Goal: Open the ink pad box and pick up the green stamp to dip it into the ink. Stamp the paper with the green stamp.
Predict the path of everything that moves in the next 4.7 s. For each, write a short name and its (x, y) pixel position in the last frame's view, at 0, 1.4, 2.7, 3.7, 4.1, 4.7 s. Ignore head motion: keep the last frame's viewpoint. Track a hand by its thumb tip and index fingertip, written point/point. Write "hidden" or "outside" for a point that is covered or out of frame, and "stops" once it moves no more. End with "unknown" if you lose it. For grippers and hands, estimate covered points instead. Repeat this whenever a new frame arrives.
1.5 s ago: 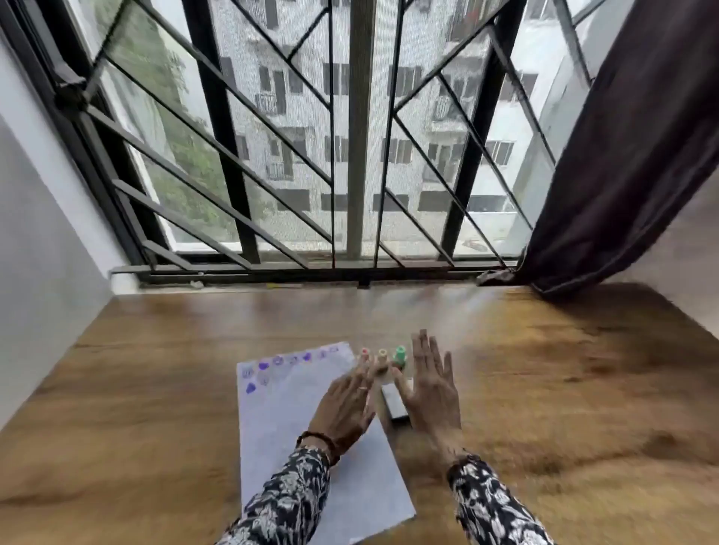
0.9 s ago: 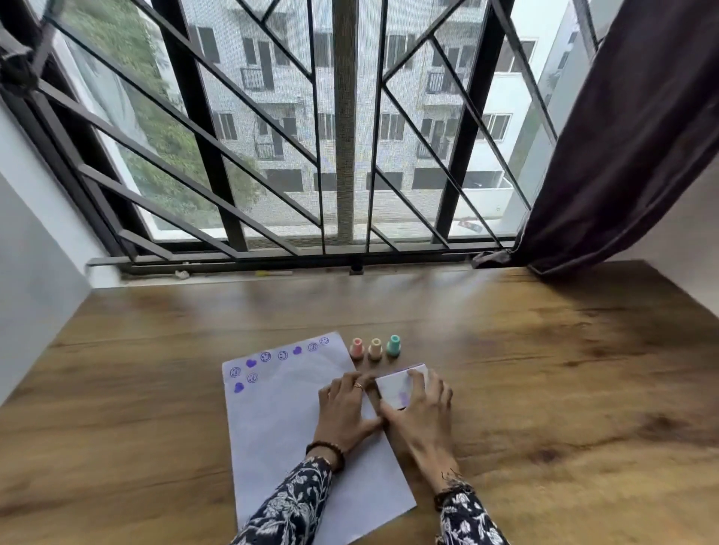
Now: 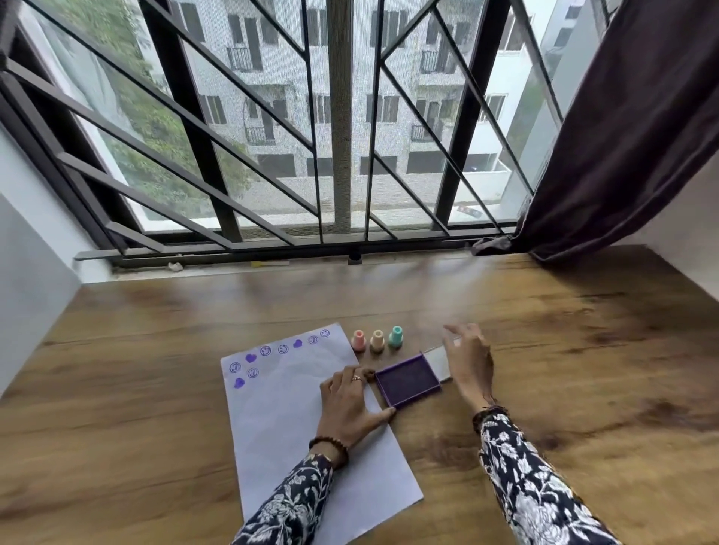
green stamp: (395, 336) (407, 372) (390, 380) (306, 370) (264, 368) (263, 368)
left hand: (395, 405)/(373, 369) (363, 373)/(362, 360) (391, 404)/(373, 365) (269, 398)/(252, 361) (259, 406)/(232, 361) (253, 405)/(235, 366)
right hand: (446, 336)/(444, 326) (413, 367)/(404, 367) (390, 371)/(389, 368) (297, 370)/(301, 362) (263, 367)/(267, 359) (270, 365)/(266, 360)

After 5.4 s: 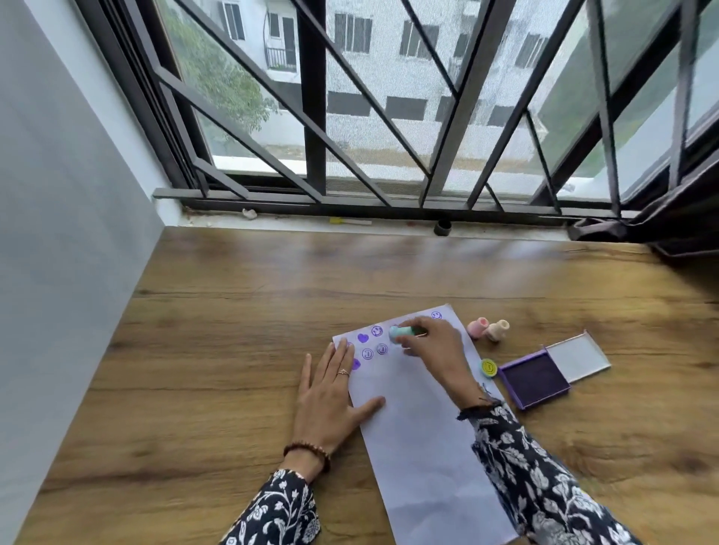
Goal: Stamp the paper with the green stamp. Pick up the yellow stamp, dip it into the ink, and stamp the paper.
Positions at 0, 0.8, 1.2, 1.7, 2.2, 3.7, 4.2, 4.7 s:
green stamp: (401, 333) (535, 353) (529, 351) (522, 340) (530, 327) stops
pale yellow stamp: (497, 330) (497, 330) (497, 330) (497, 330) (499, 329) (536, 366) (527, 384) (530, 379)
green stamp cap with yellow sticker: (489, 367) (494, 366) (512, 349) (517, 340) hidden hidden hidden hidden
left hand: (383, 394)/(349, 338) (501, 367)/(497, 359) (514, 353)/(517, 343) (518, 357)/(516, 333) (486, 356)/(485, 343) (506, 369)/(494, 344) (529, 403)/(510, 351) (537, 409)/(513, 352)
right hand: (395, 337)/(396, 331) (538, 353)/(533, 347) (533, 353)/(537, 342) (536, 336)/(530, 334) (518, 317)/(514, 298) (547, 363)/(543, 357) (534, 381)/(532, 379) (535, 375)/(534, 372)

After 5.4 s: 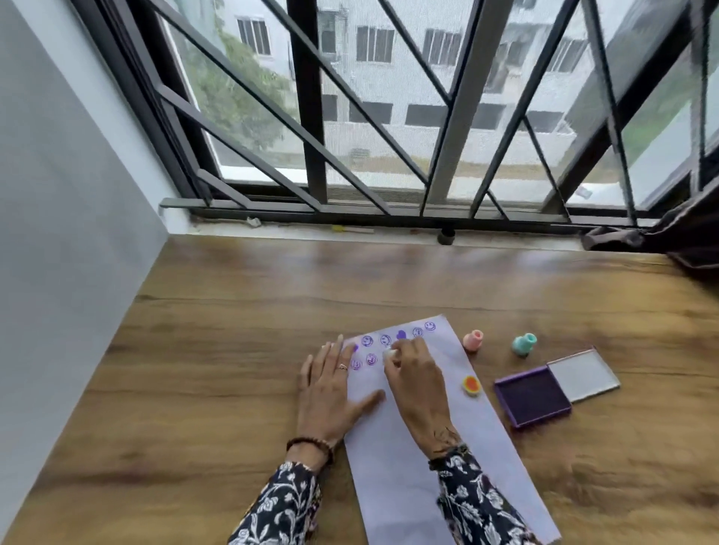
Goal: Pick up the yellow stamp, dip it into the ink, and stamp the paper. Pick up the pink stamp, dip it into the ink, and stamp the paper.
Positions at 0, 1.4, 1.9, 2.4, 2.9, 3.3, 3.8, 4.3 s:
pale yellow stamp: (391, 356) (516, 382) (522, 373) (549, 366) (558, 355) (549, 347) (562, 352) (511, 342)
pale stamp cap with orange sticker: (471, 385) (463, 387) (486, 365) (508, 344) (501, 337) (526, 348) (531, 349) hidden
left hand: (380, 384)/(349, 334) (473, 389)/(469, 370) (487, 369)/(499, 365) (489, 354)/(488, 341) (506, 334)/(505, 323) (537, 361)/(522, 310) (534, 359)/(510, 303) (467, 362)/(453, 326)
right hand: (393, 349)/(393, 346) (512, 377)/(510, 377) (523, 371)/(518, 365) (542, 361)/(545, 356) (550, 354)/(553, 351) (548, 343)/(544, 331) (556, 346)/(562, 341) (515, 336)/(505, 324)

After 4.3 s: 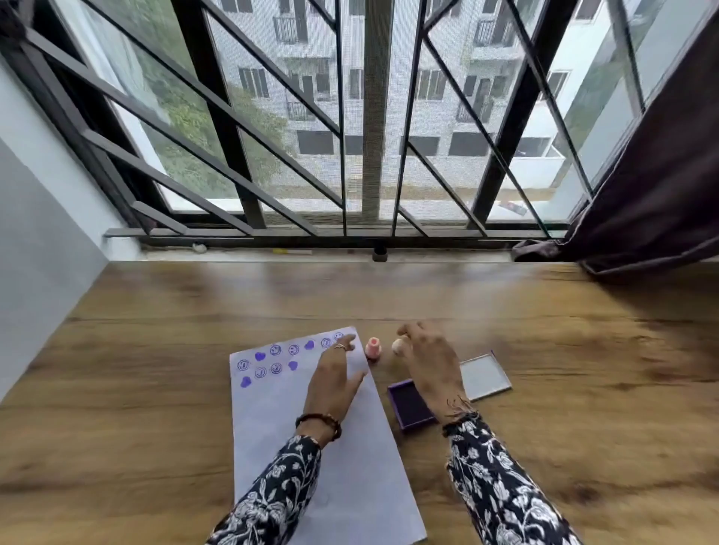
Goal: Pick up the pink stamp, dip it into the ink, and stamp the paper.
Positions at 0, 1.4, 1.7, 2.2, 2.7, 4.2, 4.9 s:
pink stamp: (373, 348) (425, 379) (431, 397) (412, 407) (420, 403) (305, 365) (409, 378)
left hand: (362, 366)/(352, 333) (378, 381)/(376, 371) (386, 392)/(381, 354) (405, 429)/(394, 377) (411, 437)/(397, 370) (275, 391)/(263, 352) (368, 389)/(374, 366)
right hand: (404, 339)/(398, 328) (426, 375)/(419, 377) (426, 392)/(425, 388) (408, 402)/(408, 402) (416, 403)/(415, 399) (295, 354)/(294, 351) (402, 377)/(401, 372)

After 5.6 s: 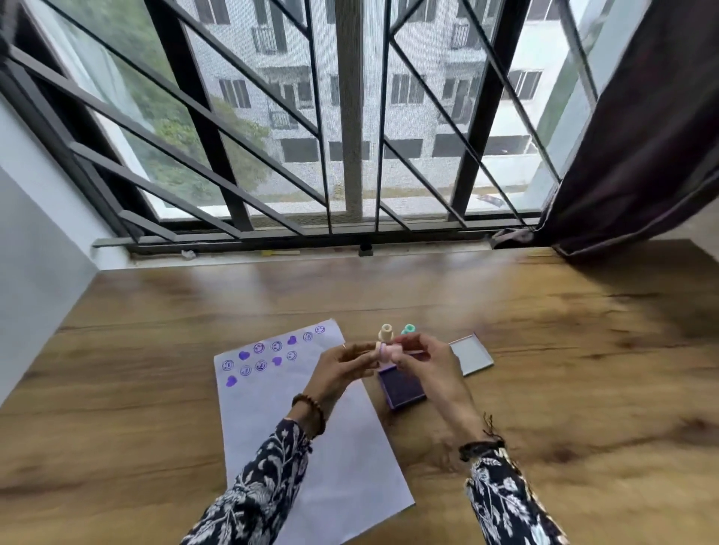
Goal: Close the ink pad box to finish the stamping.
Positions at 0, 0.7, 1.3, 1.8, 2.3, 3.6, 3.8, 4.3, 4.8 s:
white ink pad lid: (469, 355) (469, 355) (469, 355) (461, 358) (455, 348) (409, 387) (409, 386) (407, 377) (406, 376)
pink stamp: (390, 353) (371, 351) (362, 334) stops
left hand: (379, 355)/(383, 347) (374, 366)/(372, 349) (364, 344)/(348, 332) (398, 404)/(371, 357) (396, 402)/(373, 362) (390, 402)/(374, 362) (389, 402)/(374, 362) (390, 406)/(371, 360) (393, 413)/(372, 357)
right hand: (385, 351)/(388, 341) (369, 348)/(373, 339) (428, 372)/(421, 366) (481, 364)/(484, 359) (480, 345)/(481, 343) (390, 401)/(417, 378) (389, 399)/(416, 376) (386, 388)/(413, 365) (387, 388)/(410, 368)

